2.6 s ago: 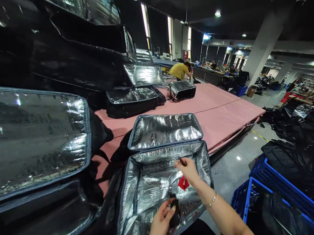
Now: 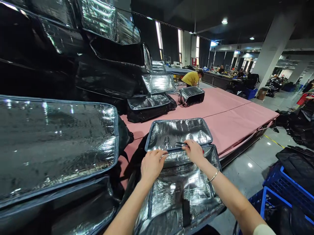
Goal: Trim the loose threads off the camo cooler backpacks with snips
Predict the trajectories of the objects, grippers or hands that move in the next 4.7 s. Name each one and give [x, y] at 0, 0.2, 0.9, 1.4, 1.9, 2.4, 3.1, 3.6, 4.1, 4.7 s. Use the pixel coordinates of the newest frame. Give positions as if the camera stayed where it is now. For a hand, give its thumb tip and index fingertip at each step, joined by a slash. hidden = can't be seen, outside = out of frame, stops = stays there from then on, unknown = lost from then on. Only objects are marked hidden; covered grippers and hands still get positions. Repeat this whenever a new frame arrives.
black thread snips with red ribbon: [182, 144] [180, 145] [174, 150] [192, 147] [190, 143] [189, 145] [191, 144] [186, 145] [193, 142] [193, 144]
foil-lined cooler backpack: [179, 173] [180, 172] [180, 171] [180, 170] [179, 168] [178, 167] [178, 166] [178, 164] stops
left hand: [167, 155]/[167, 154] [166, 151]/[168, 153] [166, 150]/[165, 154] [171, 149]/[172, 151] [181, 147]/[180, 151] [181, 146]/[180, 151] [181, 147]/[180, 152] [181, 147]/[180, 152] [181, 147]/[182, 147] [187, 149]/[187, 150]
right hand: [184, 147]/[184, 145] [181, 148]/[182, 143] [175, 149]/[176, 148] [189, 148]/[188, 145] [190, 145]/[192, 144] [192, 145]/[193, 144] [193, 145]/[193, 144] [188, 146]/[187, 144] [195, 141]/[194, 141] [195, 144]/[195, 144]

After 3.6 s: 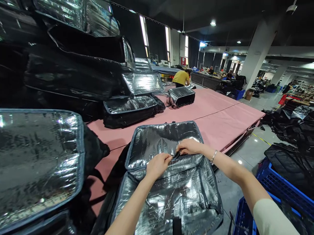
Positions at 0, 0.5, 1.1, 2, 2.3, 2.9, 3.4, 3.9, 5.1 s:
black thread snips with red ribbon: [177, 154] [185, 149] [184, 152] [177, 153] [176, 152] [174, 157] [175, 156] hidden [197, 181]
foil-lined cooler backpack: [168, 178] [168, 176] [168, 176] [167, 181] [167, 181] [167, 180] [166, 181] [168, 183] [168, 193]
left hand: [170, 157]/[170, 162] [172, 157]/[172, 157] [178, 159]/[178, 159] [165, 164]/[165, 165] [169, 164]/[170, 165] [167, 164]/[169, 166] [169, 163]/[169, 167] [171, 163]/[176, 168] [180, 181]/[182, 186]
right hand: [180, 154]/[178, 153] [187, 149]/[186, 148] [187, 152]/[186, 151] [174, 156]/[176, 156] [176, 155]/[176, 152] [177, 157]/[178, 157] [177, 156]/[177, 157] unknown

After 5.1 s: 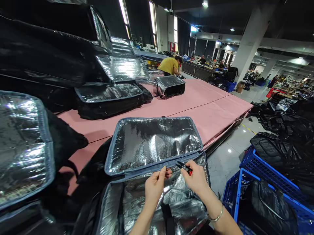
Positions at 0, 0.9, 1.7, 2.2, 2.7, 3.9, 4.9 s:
black thread snips with red ribbon: [184, 167] [185, 167] [185, 168] [204, 153] [200, 157] [218, 190] [223, 174]
foil-lined cooler backpack: [155, 180] [156, 179] [157, 178] [153, 171] [148, 167] [161, 178] [167, 176]
left hand: [166, 168]/[169, 172] [167, 167]/[170, 171] [168, 166]/[170, 170] [163, 162]/[164, 166] [151, 160]/[152, 162] outside outside
right hand: [183, 170]/[185, 170] [185, 170]/[185, 171] [181, 170]/[181, 169] [202, 156]/[203, 151] [206, 166]/[197, 160] [212, 191]/[213, 180] [219, 176]/[217, 171]

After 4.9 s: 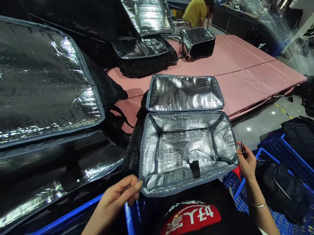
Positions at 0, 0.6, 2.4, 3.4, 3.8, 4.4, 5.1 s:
black thread snips with red ribbon: [243, 149] [239, 148] [192, 123] [203, 120] [202, 121] [200, 121] [209, 112]
foil-lined cooler backpack: [187, 136] [184, 139] [165, 64] stops
foil-lined cooler backpack: hidden hidden [188, 146] [188, 140] stops
left hand: [142, 183]/[134, 196] [145, 124]/[143, 121] [166, 130]/[162, 121] [183, 117]/[181, 122] stops
right hand: [238, 150]/[237, 144] [236, 147]/[232, 143] [196, 122]/[198, 127] [206, 120]/[204, 118] [205, 121]/[204, 118] [204, 119]/[202, 117] [207, 118]/[206, 115]

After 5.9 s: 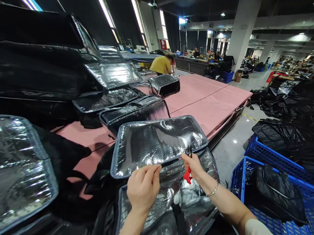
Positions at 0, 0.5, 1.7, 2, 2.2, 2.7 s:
black thread snips with red ribbon: [190, 153] [184, 156] [193, 157] [191, 155] [192, 156] [204, 141]
foil-lined cooler backpack: [166, 175] [165, 174] [167, 172] [167, 172] [167, 173] [166, 167]
left hand: [158, 169]/[159, 167] [163, 163]/[164, 159] [180, 163]/[179, 167] [181, 164]/[180, 169] [185, 169]/[183, 179] [123, 161]/[118, 164]
right hand: [183, 153]/[181, 160] [182, 156]/[180, 154] [186, 159]/[190, 161] [185, 156]/[188, 160] [185, 157]/[188, 160] [202, 134]/[201, 137]

